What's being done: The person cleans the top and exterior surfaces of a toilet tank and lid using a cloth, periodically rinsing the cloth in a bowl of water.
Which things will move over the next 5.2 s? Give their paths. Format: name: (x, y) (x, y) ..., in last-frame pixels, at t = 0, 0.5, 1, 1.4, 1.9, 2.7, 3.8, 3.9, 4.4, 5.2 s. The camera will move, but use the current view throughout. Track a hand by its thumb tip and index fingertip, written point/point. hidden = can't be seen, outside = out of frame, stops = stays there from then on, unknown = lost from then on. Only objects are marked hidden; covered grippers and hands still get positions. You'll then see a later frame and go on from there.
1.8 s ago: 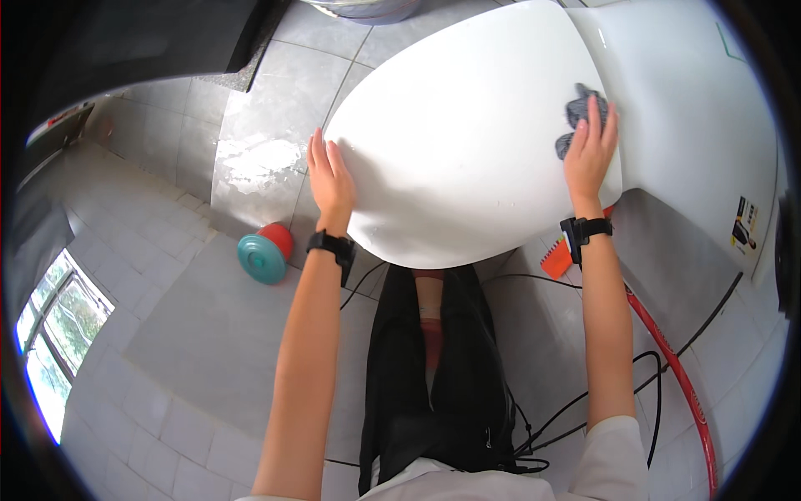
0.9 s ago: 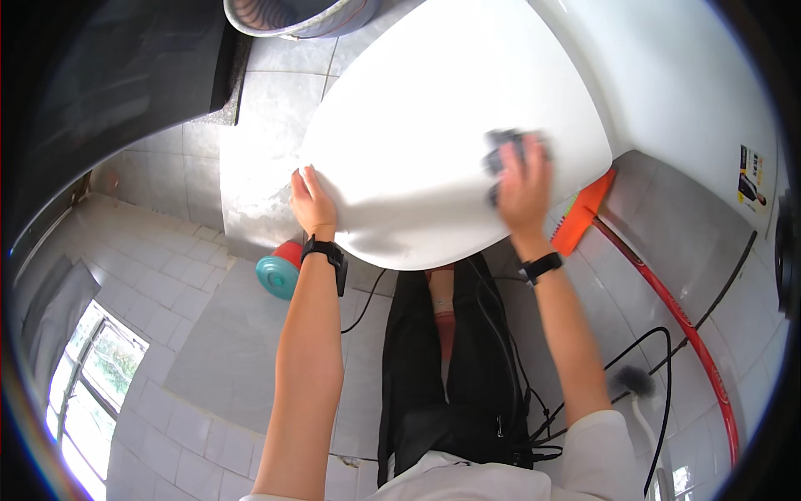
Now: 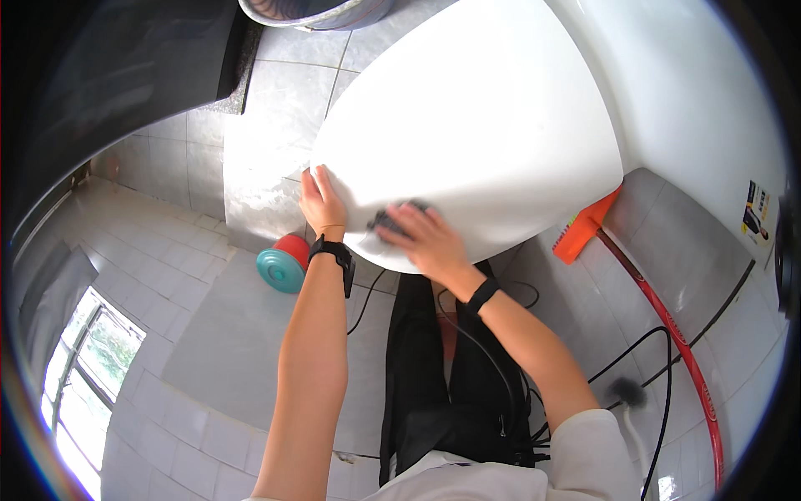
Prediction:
gray cleaning cloth: (399, 219) (493, 43) (454, 181) (473, 18) (423, 170) (423, 170) (423, 170) (423, 170) (439, 163) (367, 143)
left hand: (318, 167)/(324, 172) (319, 166)/(323, 175) (321, 168)/(324, 174) (333, 162)/(328, 166) (336, 162)/(331, 167) (337, 165)/(332, 169) (339, 163)/(332, 168) (344, 160)/(337, 163) (334, 167)/(331, 170) (327, 172)/(328, 174)
right hand: (410, 236)/(382, 222) (483, 58)/(472, 31) (465, 198)/(438, 190) (468, 32)/(459, 3) (414, 212)/(404, 187) (264, 487)/(277, 489) unknown

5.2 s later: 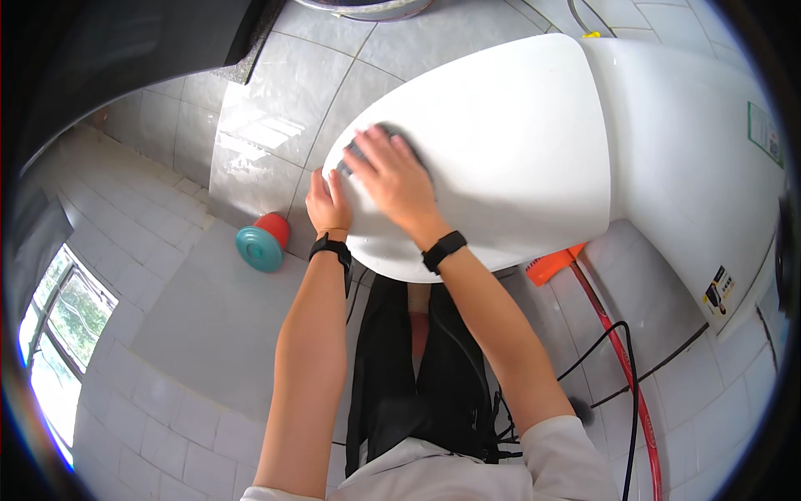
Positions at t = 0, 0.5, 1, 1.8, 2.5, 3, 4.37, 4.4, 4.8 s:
gray cleaning cloth: (382, 153) (541, 64) (429, 129) (461, 205) (418, 250) (585, 153) (439, 170) (439, 170) (534, 135)
left hand: (333, 170)/(331, 170) (334, 168)/(330, 168) (327, 169)/(328, 169) (320, 166)/(324, 171) (320, 163)/(324, 169) (324, 163)/(328, 168) (373, 171)/(343, 154) (399, 175)/(362, 152) (530, 145)/(533, 111)
right hand: (364, 169)/(349, 151) (522, 55)/(530, 34) (423, 145)/(410, 120) (451, 216)/(442, 198) (409, 260)/(393, 244) (569, 151)/(584, 134) (543, 175)/(561, 153) (546, 177)/(563, 155) (534, 179)/(545, 155)

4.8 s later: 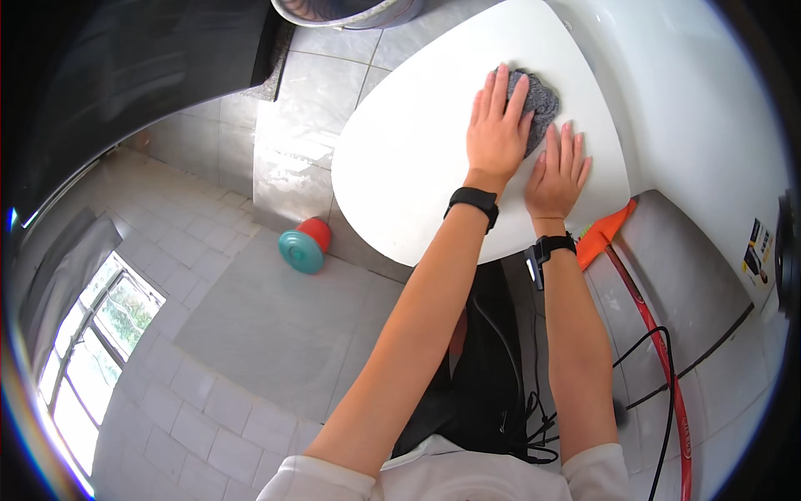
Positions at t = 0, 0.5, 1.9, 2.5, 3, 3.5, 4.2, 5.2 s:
gray cleaning cloth: (532, 105) (398, 152) (462, 71) (354, 137) (370, 135) (483, 163) (426, 181) (408, 135)
left hand: (528, 115)/(521, 79) (398, 155)/(373, 136) (469, 76)/(436, 46) (348, 129)/(333, 119) (378, 141)/(358, 115) (492, 202)/(494, 170) (444, 210)/(438, 179) (424, 159)/(417, 126)

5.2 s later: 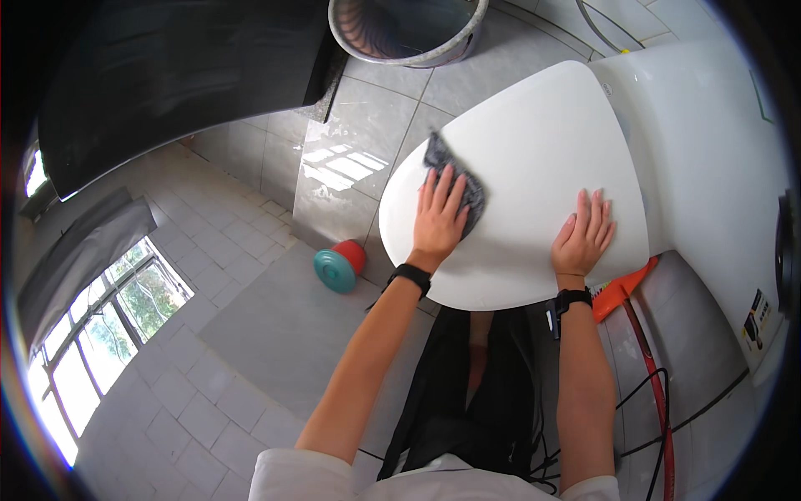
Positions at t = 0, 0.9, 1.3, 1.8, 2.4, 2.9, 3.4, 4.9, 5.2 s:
gray cleaning cloth: (453, 183) (520, 210) (403, 251) (509, 203) (559, 108) (435, 211) (567, 169) (424, 242) (427, 277)
left hand: (466, 208)/(462, 177) (528, 244)/(534, 215) (408, 249)/(385, 238) (527, 235)/(521, 204) (568, 141)/(573, 104) (442, 245)/(449, 216) (566, 223)/(580, 189) (455, 253)/(415, 229) (464, 296)/(430, 270)

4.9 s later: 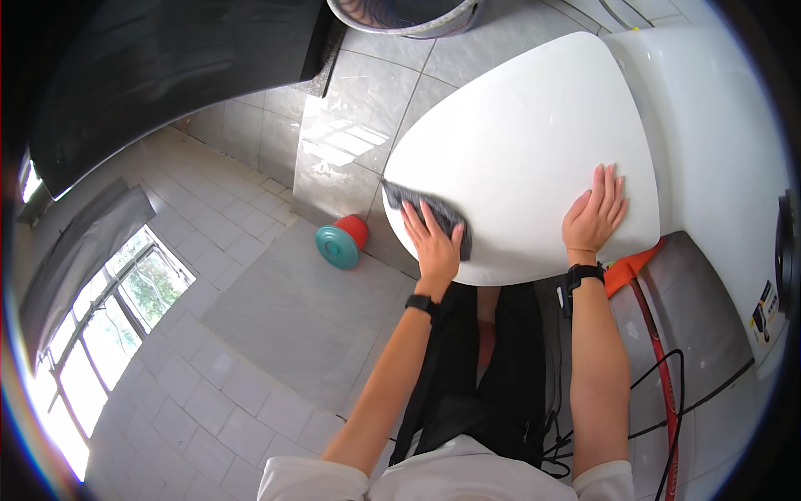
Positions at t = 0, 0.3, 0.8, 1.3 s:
gray cleaning cloth: (431, 215) (433, 252) (559, 104) (428, 163)
left hand: (463, 227)/(421, 203) (471, 271)/(436, 245) (592, 147)/(561, 88) (455, 178)/(421, 140)

